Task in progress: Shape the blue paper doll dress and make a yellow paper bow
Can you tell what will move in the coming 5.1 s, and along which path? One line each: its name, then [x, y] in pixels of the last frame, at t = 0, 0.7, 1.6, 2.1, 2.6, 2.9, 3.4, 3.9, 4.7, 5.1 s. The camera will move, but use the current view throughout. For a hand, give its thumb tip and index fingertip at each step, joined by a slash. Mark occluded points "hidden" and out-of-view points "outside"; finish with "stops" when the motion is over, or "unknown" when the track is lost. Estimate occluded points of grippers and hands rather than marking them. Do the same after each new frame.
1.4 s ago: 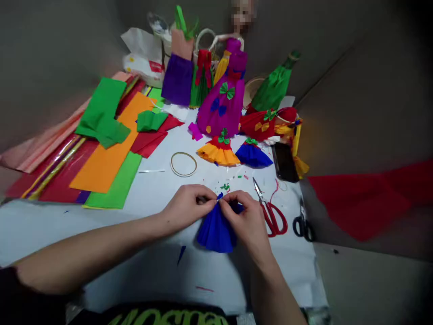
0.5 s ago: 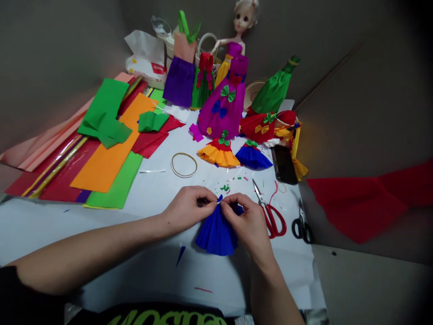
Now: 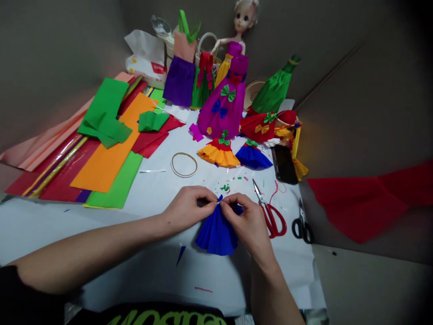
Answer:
right hand: [224, 203]/[222, 206] [224, 204]/[222, 207] [228, 202]/[226, 200] [223, 205]/[227, 193] [221, 204]/[226, 194] [220, 205]/[225, 195] [221, 205]/[225, 196] [224, 202]/[229, 195] [221, 202]/[222, 205] [221, 201]/[221, 205]

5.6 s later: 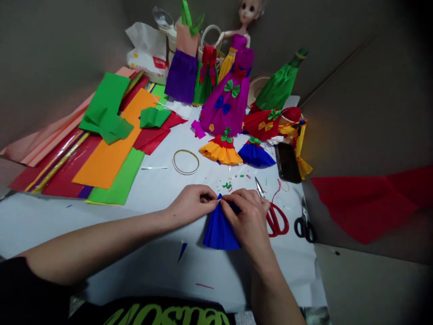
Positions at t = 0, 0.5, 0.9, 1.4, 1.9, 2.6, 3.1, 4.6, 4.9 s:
blue pleated paper skirt: [221, 227] [221, 228] [220, 228] [220, 228] [220, 228] [221, 228] [221, 228] [215, 214] [214, 213]
left hand: [216, 203]/[219, 203] [217, 203]/[219, 203] [216, 205]/[219, 205] [216, 204]/[220, 204] [216, 204]/[219, 204] [216, 204]/[219, 204] [217, 203]/[218, 204] [215, 187]/[214, 191] [215, 193]/[213, 193]

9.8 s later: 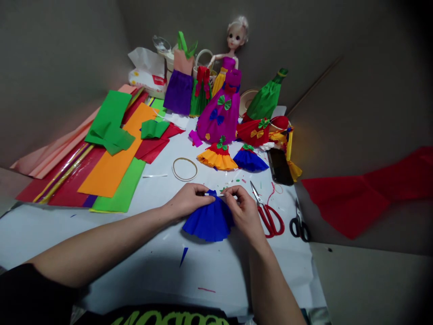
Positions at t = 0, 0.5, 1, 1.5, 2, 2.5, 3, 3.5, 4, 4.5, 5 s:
red-handled scissors: [265, 210] [262, 207] [262, 212] [238, 230] [234, 226] [232, 225] [232, 226] [231, 227] [231, 226] [230, 226] [265, 214]
right hand: [227, 192]/[225, 195] [257, 216]/[265, 212] [264, 224]/[268, 223] [233, 244]/[243, 233] [230, 238]/[236, 236] [228, 237]/[235, 232] [228, 240]/[235, 231] [227, 240]/[234, 233] [225, 239]/[233, 231] [226, 238]/[233, 232] [262, 222]/[269, 223]

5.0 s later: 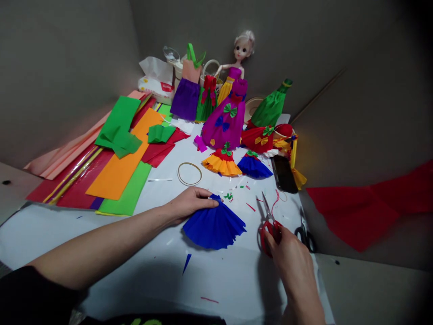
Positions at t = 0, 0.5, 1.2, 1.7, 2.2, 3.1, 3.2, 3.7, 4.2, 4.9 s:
left hand: [221, 205]/[221, 203] [221, 209]/[222, 208] [222, 210]/[217, 214] [222, 210]/[218, 214] [222, 212]/[217, 216] [221, 208]/[223, 198] [220, 202]/[221, 192] [211, 203]/[213, 184] unknown
right hand: [267, 230]/[273, 232] [242, 207]/[241, 210] [222, 205]/[223, 206] [222, 205]/[223, 206] [222, 206]/[223, 206] [224, 208]/[229, 205] [225, 205]/[230, 204] [222, 203]/[224, 204] [237, 197]/[236, 195] [242, 195]/[241, 195]

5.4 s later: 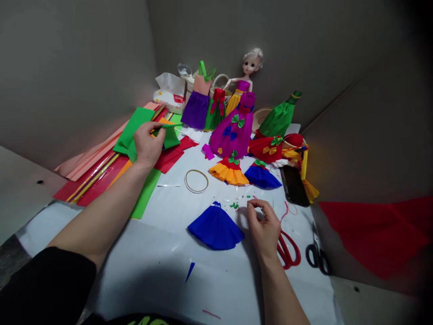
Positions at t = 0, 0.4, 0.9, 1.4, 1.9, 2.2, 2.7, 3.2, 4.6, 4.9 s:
small folded green paper: [168, 135] [160, 129] [133, 100] [144, 105] [161, 128] stops
magenta paper scrap: [208, 152] [208, 152] [208, 152] [208, 152] [208, 152] [208, 152] [201, 161] [222, 212] [214, 229] [214, 230]
left hand: [162, 130]/[164, 126] [140, 113]/[139, 114] [110, 86]/[100, 79] [129, 95]/[128, 85] [193, 144]/[190, 136] [206, 147]/[202, 148] [195, 155]/[193, 153] [216, 202]/[214, 197] [220, 242]/[222, 230] [219, 239]/[214, 244]
right hand: [251, 206]/[249, 206] [249, 206]/[247, 207] [247, 207]/[245, 207] [244, 207]/[243, 208] [245, 208]/[244, 209] [246, 207]/[244, 209] [245, 207]/[244, 208] [238, 216]/[238, 209] [238, 218]/[225, 215] [232, 219]/[232, 220]

